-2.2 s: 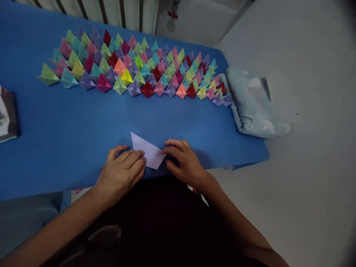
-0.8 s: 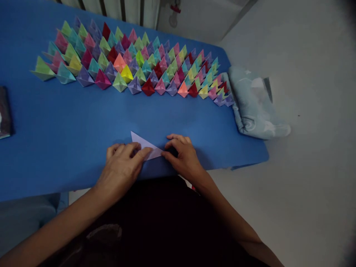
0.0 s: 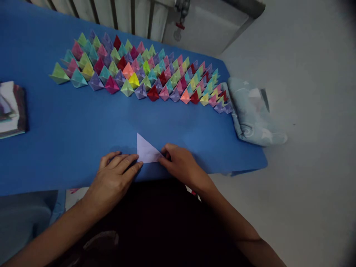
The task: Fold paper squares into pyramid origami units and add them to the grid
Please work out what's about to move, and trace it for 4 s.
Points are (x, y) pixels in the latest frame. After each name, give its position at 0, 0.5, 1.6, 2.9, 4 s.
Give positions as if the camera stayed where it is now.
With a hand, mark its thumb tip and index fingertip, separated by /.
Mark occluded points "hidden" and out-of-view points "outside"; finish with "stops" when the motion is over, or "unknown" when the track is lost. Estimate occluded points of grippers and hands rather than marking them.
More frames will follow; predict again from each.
lavender folded origami paper: (147, 151) (155, 134) (174, 102) (168, 112) (163, 110)
left hand: (132, 168)/(142, 163) (142, 145)/(136, 134) (166, 97)/(160, 108) (164, 94)/(161, 110) (165, 99)/(156, 108)
right hand: (161, 157)/(161, 156) (168, 147)/(172, 149) (186, 88)/(182, 87) (170, 109)/(163, 105) (163, 111)/(164, 98)

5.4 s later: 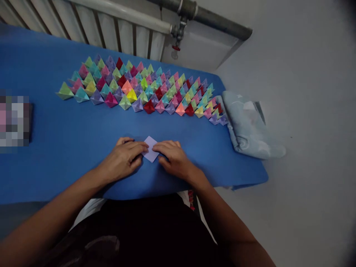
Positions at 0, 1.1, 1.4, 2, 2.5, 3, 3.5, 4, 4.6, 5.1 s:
left hand: (141, 157)/(149, 153) (144, 149)/(146, 148) (143, 148)/(143, 148) (143, 145)/(140, 148) (142, 145)/(141, 146) (136, 152)/(149, 151) (140, 154)/(145, 152) (142, 153)/(144, 151) (143, 148)/(141, 149) (142, 145)/(139, 148)
right hand: (159, 157)/(149, 151) (157, 152)/(153, 149) (159, 147)/(157, 149) (159, 143)/(160, 148) (159, 143)/(162, 148) (160, 143)/(162, 144) (156, 154)/(148, 153) (151, 153)/(146, 149) (149, 146)/(149, 148) (150, 144)/(151, 148)

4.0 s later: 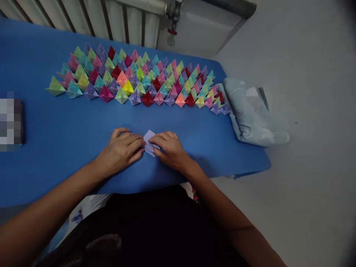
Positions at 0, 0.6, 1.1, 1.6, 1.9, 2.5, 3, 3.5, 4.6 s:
left hand: (143, 147)/(145, 145) (144, 142)/(142, 143) (143, 140)/(140, 142) (142, 143)/(149, 142) (148, 140)/(148, 143) (145, 141)/(143, 137) (144, 143)/(145, 141) (144, 146)/(141, 144) (151, 140)/(147, 143)
right hand: (153, 147)/(147, 143) (151, 141)/(150, 142) (151, 138)/(152, 142) (151, 138)/(147, 132) (162, 135)/(157, 129) (172, 140)/(168, 135) (171, 141)/(167, 137) (172, 141)/(168, 136) (155, 141)/(152, 139)

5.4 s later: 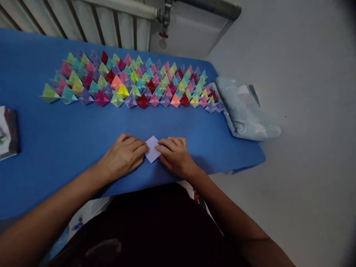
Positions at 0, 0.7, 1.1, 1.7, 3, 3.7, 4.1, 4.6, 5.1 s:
lavender folded origami paper: (152, 149) (154, 144) stops
left hand: (145, 152)/(149, 150) (146, 143)/(142, 146) (147, 143)/(141, 146) (149, 149)/(155, 147) (145, 156)/(154, 148) (151, 150)/(153, 149) (151, 148)/(152, 145) (152, 147)/(152, 144) (152, 146)/(156, 139)
right hand: (159, 153)/(154, 149) (160, 146)/(161, 150) (160, 144)/(163, 151) (161, 145)/(163, 148) (150, 159)/(149, 147) (171, 155)/(169, 147) (173, 153)/(170, 146) (171, 152)/(168, 147) (163, 146)/(158, 142)

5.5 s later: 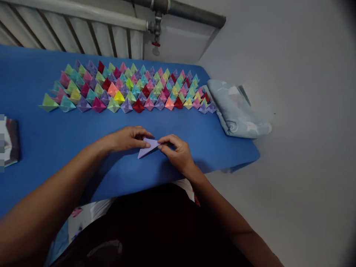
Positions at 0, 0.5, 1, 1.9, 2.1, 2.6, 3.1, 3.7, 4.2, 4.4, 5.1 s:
lavender folded origami paper: (149, 147) (151, 149) (152, 151) (149, 153) (149, 153) (151, 150) (152, 153) (153, 153) (155, 152) (159, 150) (156, 151)
left hand: (150, 145)/(154, 140) (153, 144)/(146, 147) (152, 146)/(150, 149) (150, 146)/(153, 147) (149, 147)/(153, 147) (153, 145)/(147, 150) (154, 144)/(150, 151) (153, 143)/(149, 154) (141, 134)/(150, 146) (142, 143)/(149, 147) (155, 151)/(152, 152)
right hand: (159, 145)/(156, 144) (159, 145)/(161, 131) (155, 150)/(159, 134) (152, 153)/(153, 135) (152, 153)/(154, 138) (155, 148)/(155, 138) (151, 150)/(152, 143) (151, 150)/(152, 143) (156, 148)/(157, 144) (160, 147)/(160, 141) (156, 150)/(151, 146)

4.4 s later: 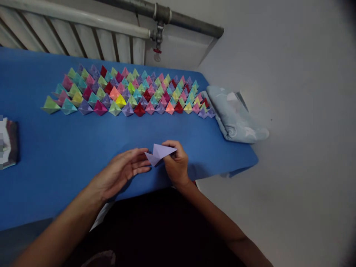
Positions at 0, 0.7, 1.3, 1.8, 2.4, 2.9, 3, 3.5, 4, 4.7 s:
lavender folded origami paper: (160, 154) (157, 155) (148, 159) (143, 161) (144, 165) (144, 166) (143, 166) (144, 160) (141, 156) (142, 156)
left hand: (144, 147)/(150, 151) (156, 154)/(154, 156) (146, 147)/(146, 153) (145, 148)/(146, 150) (147, 151)/(143, 157) (145, 153)/(144, 152) (144, 154)/(143, 153) (147, 152)/(143, 158) (146, 148)/(136, 158) (146, 151)/(139, 158)
right hand: (161, 150)/(161, 145) (157, 154)/(153, 150) (153, 158)/(144, 155) (158, 154)/(152, 150) (145, 157)/(148, 160) (143, 156)/(147, 163) (141, 157)/(146, 165) (139, 162)/(145, 165) (141, 164)/(143, 166) (140, 167)/(145, 169)

